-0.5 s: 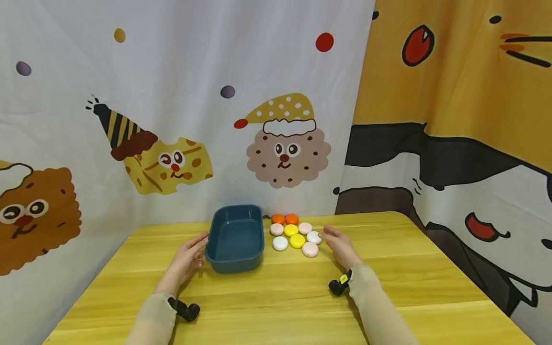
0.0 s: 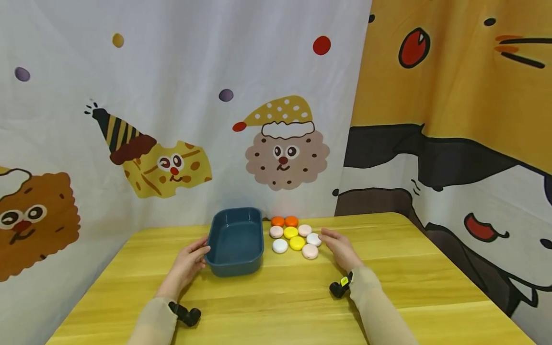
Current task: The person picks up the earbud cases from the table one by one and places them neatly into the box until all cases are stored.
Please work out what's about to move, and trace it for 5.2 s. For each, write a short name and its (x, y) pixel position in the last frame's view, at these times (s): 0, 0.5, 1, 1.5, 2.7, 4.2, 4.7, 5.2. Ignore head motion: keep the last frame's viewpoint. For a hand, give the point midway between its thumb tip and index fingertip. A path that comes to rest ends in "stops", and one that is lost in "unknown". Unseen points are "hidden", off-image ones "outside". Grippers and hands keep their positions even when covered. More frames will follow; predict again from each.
pink round earbud case: (310, 252) (310, 252) (310, 252) (310, 252) (309, 251) (307, 243) (307, 237) (306, 229)
right hand: (323, 234) (323, 234) (321, 235) (316, 248) (310, 252) (307, 243) (307, 238) (307, 229)

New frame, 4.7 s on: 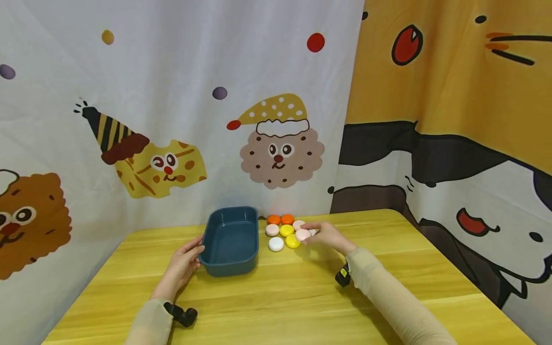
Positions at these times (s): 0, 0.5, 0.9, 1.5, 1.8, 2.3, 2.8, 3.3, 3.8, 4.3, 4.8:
pink round earbud case: (303, 235) (302, 226) (306, 217) (301, 208) (299, 205) (291, 203) (286, 203) (279, 209) (270, 209) (263, 212) (252, 213)
right hand: (303, 235) (303, 226) (305, 218) (301, 209) (299, 206) (291, 204) (286, 205) (278, 210) (270, 210) (263, 212) (250, 214)

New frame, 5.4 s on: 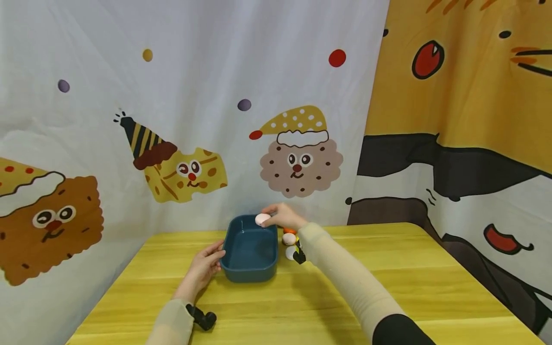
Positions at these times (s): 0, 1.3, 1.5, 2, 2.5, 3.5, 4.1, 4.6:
pink round earbud case: (263, 219) (250, 217) (248, 218) (246, 217) (246, 220) (244, 229) (245, 236) (245, 236)
right hand: (262, 220) (248, 217) (246, 218) (244, 218) (244, 221) (244, 230) (243, 226) (269, 207)

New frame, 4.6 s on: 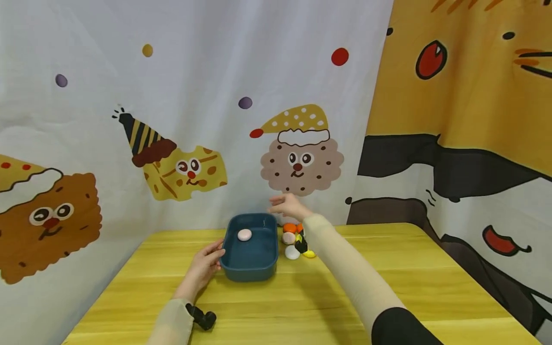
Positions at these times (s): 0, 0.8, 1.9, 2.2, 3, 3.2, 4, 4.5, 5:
white round earbud case: (326, 244) (326, 244) (326, 244) (326, 244) (327, 239) (327, 234) (329, 219) (330, 213) (317, 216)
right hand: (269, 206) (323, 226) (324, 246) (323, 247) (326, 241) (327, 237) (329, 221) (330, 215) (317, 219)

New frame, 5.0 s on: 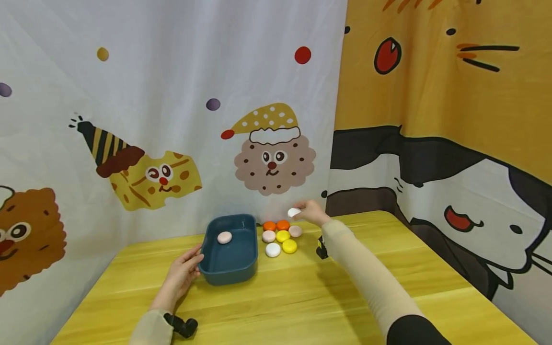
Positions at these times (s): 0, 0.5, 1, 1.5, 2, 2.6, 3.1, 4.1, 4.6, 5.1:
white round earbud case: (294, 212) (281, 215) (268, 214) (255, 217) (247, 216) (239, 216) (233, 218) (222, 223) (220, 228) (219, 232)
right hand: (294, 214) (281, 217) (267, 216) (253, 218) (246, 218) (237, 217) (231, 219) (220, 225) (219, 230) (217, 234)

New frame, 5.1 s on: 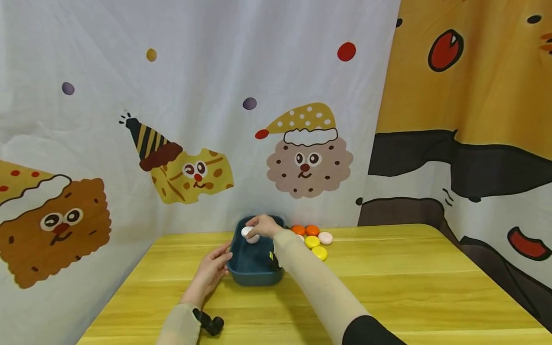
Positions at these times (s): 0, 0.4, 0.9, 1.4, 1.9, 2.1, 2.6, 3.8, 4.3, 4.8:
white round earbud case: (248, 232) (247, 241) (247, 247) stops
right hand: (246, 233) (245, 235) (248, 232) (264, 218) (294, 212) (302, 216) (319, 226) (317, 249) (317, 253) (317, 254)

